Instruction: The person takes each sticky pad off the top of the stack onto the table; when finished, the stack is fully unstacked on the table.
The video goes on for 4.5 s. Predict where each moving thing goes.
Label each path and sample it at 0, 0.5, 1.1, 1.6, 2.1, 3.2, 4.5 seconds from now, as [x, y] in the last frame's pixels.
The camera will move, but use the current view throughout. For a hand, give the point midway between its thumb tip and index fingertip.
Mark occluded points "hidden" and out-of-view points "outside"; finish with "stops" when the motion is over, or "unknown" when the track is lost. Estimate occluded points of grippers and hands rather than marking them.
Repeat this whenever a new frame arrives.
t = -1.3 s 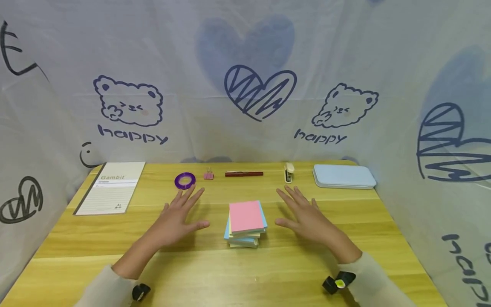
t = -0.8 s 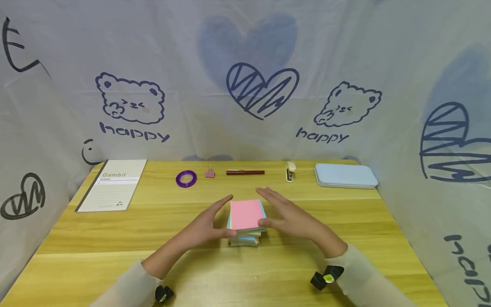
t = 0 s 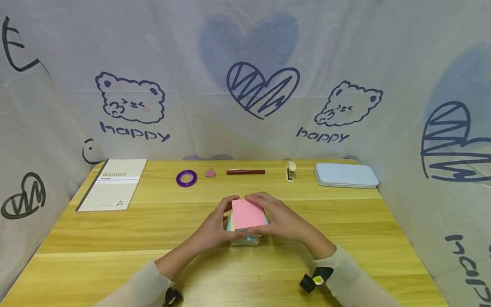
pink sticky pad: [249, 213] [268, 194] [274, 192] stops
blue sticky pad: hidden [251, 215] [251, 215] [251, 215] [251, 215] [251, 215] [303, 194]
right hand: [245, 211] [263, 193] [269, 190] [268, 192] [267, 190] [247, 212] [295, 191]

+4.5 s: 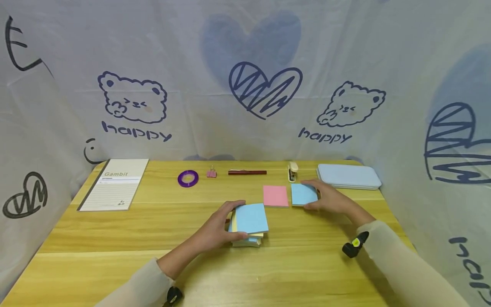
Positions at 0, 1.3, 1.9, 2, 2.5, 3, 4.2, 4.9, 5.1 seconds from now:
blue sticky pad: [252, 218] [252, 218] [252, 218] [252, 218] [252, 218] [260, 216] [335, 202] stops
right hand: [297, 191] [292, 189] [257, 209] [253, 214] [250, 215] [258, 212] [327, 199] [313, 198] [300, 200]

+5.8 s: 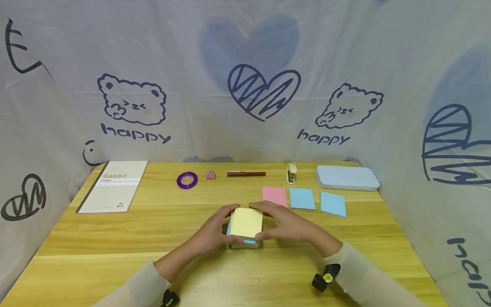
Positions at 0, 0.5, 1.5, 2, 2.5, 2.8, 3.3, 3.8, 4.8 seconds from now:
yellow sticky pad: [246, 223] [247, 222] [281, 232] stops
yellow sticky pad: hidden hidden [246, 225] [246, 225] [246, 225] [246, 225] [245, 224] [266, 220] [311, 233]
right hand: [249, 217] [248, 219] [277, 227] [276, 227] [261, 220] [246, 220] [244, 221] [264, 216] [306, 228]

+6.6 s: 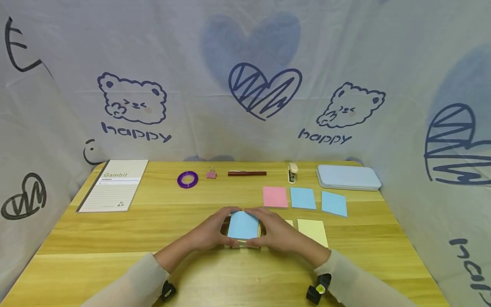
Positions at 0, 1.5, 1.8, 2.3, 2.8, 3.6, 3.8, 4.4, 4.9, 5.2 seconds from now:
blue sticky pad: [243, 225] [344, 235] stops
yellow sticky pad: hidden [245, 229] [245, 229] [245, 229] [245, 229] [245, 229] [249, 229] [282, 262] [284, 278] [284, 278]
right hand: [244, 221] [336, 230] [336, 231] [324, 224] [275, 222] [245, 225] [249, 224] [278, 254] [281, 270] [281, 269]

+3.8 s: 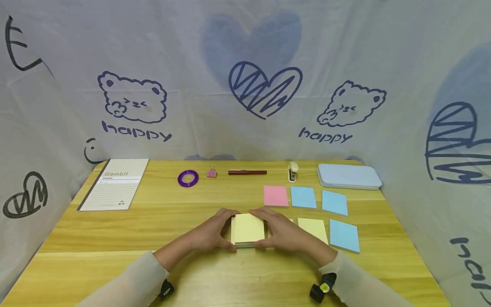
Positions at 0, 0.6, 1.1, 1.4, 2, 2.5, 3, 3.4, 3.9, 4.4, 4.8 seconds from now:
yellow sticky pad: [249, 228] [282, 261] [285, 277] stops
yellow sticky pad: hidden [246, 230] [246, 230] [246, 230] [246, 230] [246, 230] [246, 230] [249, 229] [280, 240] [319, 269] [323, 275]
right hand: [250, 223] [279, 253] [281, 268] [282, 268] [274, 252] [253, 226] [247, 226] [250, 225] [280, 234] [314, 262] [319, 268]

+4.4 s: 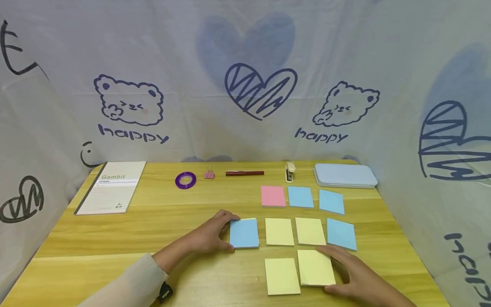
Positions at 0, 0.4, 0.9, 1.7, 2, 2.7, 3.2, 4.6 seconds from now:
blue sticky pad: [244, 233] [244, 233] [244, 233] [244, 233] [244, 233] [244, 233] [246, 232] [359, 270]
right hand: [312, 261] [317, 267] [316, 266] [282, 235] [261, 226] [246, 228] [248, 226] [353, 265]

